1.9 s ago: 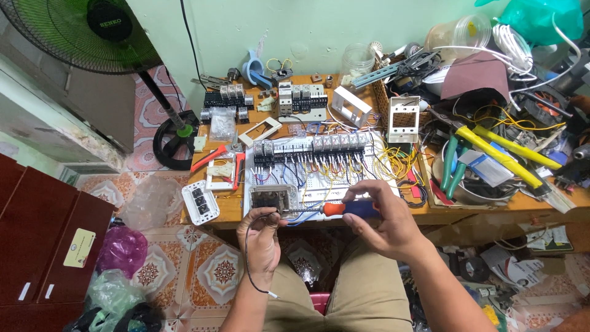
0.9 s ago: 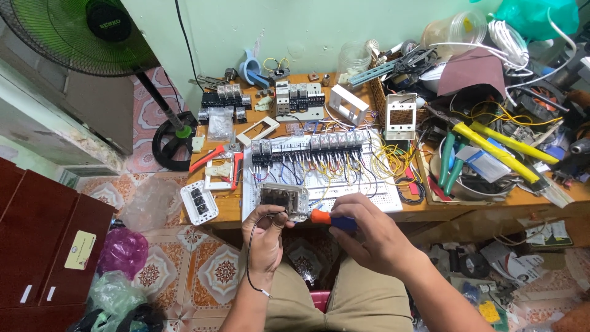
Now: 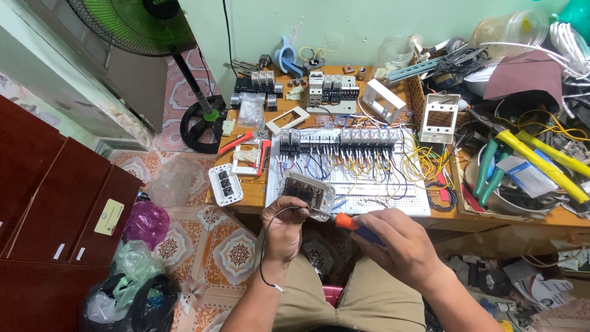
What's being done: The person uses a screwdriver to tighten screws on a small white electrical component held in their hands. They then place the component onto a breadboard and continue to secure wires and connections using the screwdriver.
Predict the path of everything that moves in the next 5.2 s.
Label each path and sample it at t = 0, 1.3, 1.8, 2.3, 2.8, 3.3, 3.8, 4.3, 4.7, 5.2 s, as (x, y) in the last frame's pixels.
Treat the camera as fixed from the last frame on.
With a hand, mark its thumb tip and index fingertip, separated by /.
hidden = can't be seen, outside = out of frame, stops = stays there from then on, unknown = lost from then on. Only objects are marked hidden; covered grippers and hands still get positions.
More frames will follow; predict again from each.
screwdriver with blue and orange handle: (347, 222) (343, 238) (349, 225) (353, 228) (352, 250) (347, 269) (356, 283) (354, 286) (356, 286) (359, 268)
white electrical socket plate with dark terminals: (307, 196) (318, 202) (311, 204) (312, 208) (304, 235) (302, 254) (306, 258) (305, 264) (306, 264) (305, 254)
black wire with white ferrule: (263, 247) hidden (259, 246) (292, 261) (299, 279) (292, 307) (296, 315) (297, 320) (297, 320) (308, 314)
left hand: (310, 210)/(302, 206) (328, 219)/(328, 210) (302, 217)/(301, 207) (308, 220)/(308, 214) (305, 249)/(308, 243) (302, 265)/(304, 258) (306, 269)/(309, 261) (306, 275)/(308, 267) (306, 276)/(308, 264) (310, 267)/(313, 256)
right hand: (357, 238)/(360, 220) (334, 230)/(330, 223) (355, 235)/(354, 224) (359, 238)/(361, 230) (369, 251)/(360, 244) (359, 276)/(368, 260) (369, 291)/(371, 278) (373, 295)/(371, 283) (371, 294)/(381, 282) (372, 277)/(373, 266)

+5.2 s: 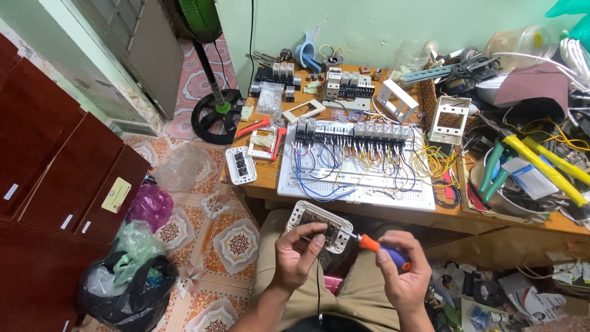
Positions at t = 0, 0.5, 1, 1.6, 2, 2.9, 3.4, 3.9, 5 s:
screwdriver with blue and orange handle: (370, 243) (358, 225) (337, 210) (315, 132) (312, 130) hidden hidden hidden (355, 207)
white electrical socket plate with dark terminals: (319, 227) (293, 222) (308, 221) (305, 220) (303, 221) (309, 222) (308, 222) (309, 224) (307, 250)
black wire with white ferrule: (318, 281) (297, 263) (290, 260) (287, 257) (284, 257) (288, 259) (288, 261) (290, 256) hidden
blue wire: (300, 184) (300, 184) (297, 182) (296, 177) (294, 179) (299, 179) (299, 180) (301, 183) (297, 214)
left hand: (323, 240)/(326, 229) (290, 222)/(278, 211) (300, 219)/(307, 207) (299, 215)/(302, 206) (296, 216)/(299, 208) (302, 217)/(304, 209) (302, 217)/(304, 209) (302, 217)/(304, 211) (295, 245)/(301, 234)
right hand: (381, 251)/(383, 242) (352, 237)/(351, 226) (335, 214)/(331, 201) (317, 136)/(321, 130) (310, 130)/(317, 126) (299, 126)/(304, 115) (295, 120)/(303, 114) (299, 115)/(302, 112) (363, 219)/(348, 189)

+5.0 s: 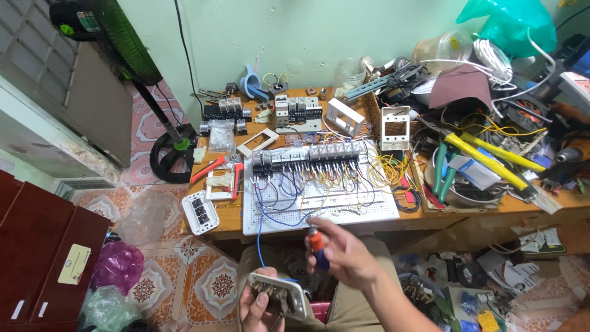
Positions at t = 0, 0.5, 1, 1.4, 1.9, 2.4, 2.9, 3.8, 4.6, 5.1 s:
screwdriver with blue and orange handle: (316, 242) (352, 268) (360, 278) (367, 268) (371, 258) (350, 232) (353, 219) (345, 254) (352, 258) (350, 244)
white electrical socket plate with dark terminals: (278, 295) (312, 304) (297, 301) (290, 306) (290, 300) (326, 298) (305, 260) (298, 252) (302, 257) (295, 255)
black wire with white ferrule: hidden hidden hidden outside outside outside (304, 331) (300, 316) (297, 320) (313, 313)
blue wire: (261, 258) (293, 267) (302, 277) (314, 281) (313, 272) (324, 245) hidden hidden hidden (238, 262)
left hand: (263, 294)/(269, 278) (299, 304)/(300, 282) (285, 303)/(284, 281) (284, 302)/(276, 280) (281, 289)/(279, 277) (327, 290)/(325, 270) (297, 251)/(295, 240) (286, 247)/(286, 231) (293, 248)/(292, 237) (290, 249)/(285, 240)
right hand: (324, 255)/(307, 223) (336, 268)/(319, 259) (333, 281)/(331, 284) (340, 267)/(340, 274) (347, 255)/(347, 262) (330, 236)/(337, 244) (343, 229)/(343, 221) (350, 261)/(353, 251) (366, 255)/(371, 243) (368, 235)/(361, 234)

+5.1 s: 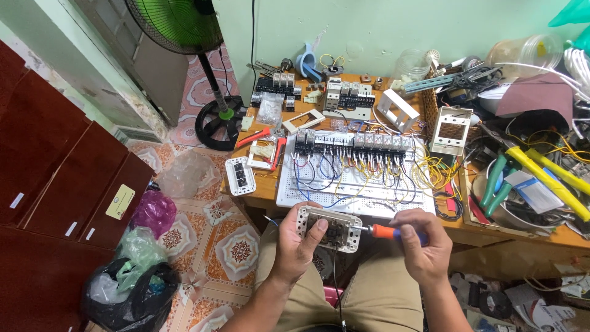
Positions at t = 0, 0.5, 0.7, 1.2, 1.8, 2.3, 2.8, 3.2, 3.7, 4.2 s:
screwdriver with blue and orange handle: (384, 231) (390, 235) (390, 234) (386, 224) (420, 214) (354, 223) (355, 219) (355, 215) (371, 206) (390, 207)
white electrical socket plate with dark terminals: (329, 229) (334, 230) (334, 231) (355, 259) (329, 228) (316, 216) (321, 217) (339, 204) (323, 215) (326, 227)
black wire with white ferrule: (336, 286) (343, 288) (342, 288) (349, 274) (357, 259) hidden hidden hidden (356, 275) (335, 295)
blue wire: (275, 223) (279, 222) (281, 222) (345, 218) (375, 235) (331, 222) (334, 220) (333, 231) (331, 244) (320, 257)
left hand: (325, 222)/(321, 213) (330, 225)/(326, 216) (329, 225)/(326, 215) (347, 251)/(351, 237) (331, 234)/(316, 221) (320, 224)/(301, 218) (327, 223)/(306, 220) (338, 217)/(342, 208) (322, 212)/(322, 206) (322, 221)/(324, 214)
right hand: (406, 226)/(399, 224) (415, 230)/(407, 229) (410, 229)/(407, 229) (368, 228)/(367, 220) (401, 212)/(397, 219) (346, 230)/(339, 232) (341, 224)/(339, 228) (341, 217)/(357, 223) (371, 221)/(376, 205) (409, 203)/(413, 192)

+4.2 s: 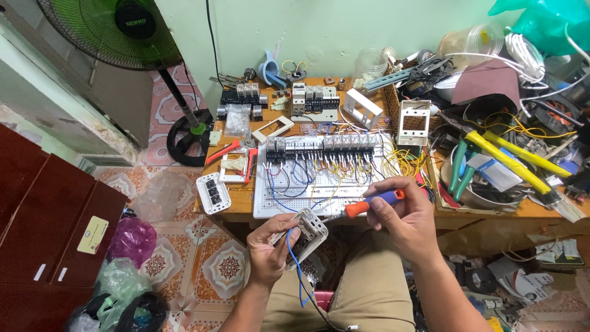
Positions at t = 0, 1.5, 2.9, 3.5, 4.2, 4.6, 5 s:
screwdriver with blue and orange handle: (358, 208) (342, 218) stops
white electrical socket plate with dark terminals: (301, 236) (308, 245) (313, 252) (313, 251) (310, 251) (309, 250) (310, 246)
black wire with white ferrule: (316, 304) (299, 310) (309, 303) (309, 310) stops
blue wire: (298, 267) (296, 279) (306, 286) (305, 283) (302, 281) (303, 280) (301, 275)
left hand: (296, 231)/(297, 224) (304, 241)/(305, 235) (312, 250)/(314, 245) (311, 247)/(313, 243) (308, 245)/(310, 241) (308, 244)/(310, 240) (309, 240)/(309, 235)
right hand: (375, 202)/(378, 191) (358, 209)/(359, 197) (352, 203)/(357, 199) (355, 209)/(360, 205) (357, 224)/(357, 210) (353, 222)/(355, 206) (350, 217)/(356, 207)

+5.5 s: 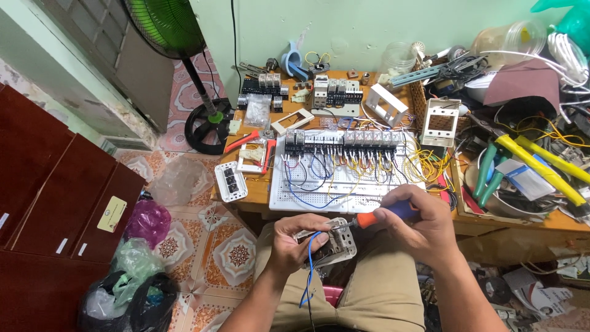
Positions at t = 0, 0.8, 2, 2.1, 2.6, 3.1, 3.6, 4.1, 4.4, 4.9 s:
screwdriver with blue and orange handle: (366, 219) (366, 216) (362, 218) (361, 218) (361, 220) (363, 217) (361, 221) (356, 223) stops
right hand: (378, 213)/(385, 208) (378, 218)/(377, 204) (373, 220)/(374, 201) (376, 218)/(374, 199) (371, 214)/(376, 199) (373, 219)/(371, 203) (371, 223)/(372, 205) (365, 219)/(371, 207) stops

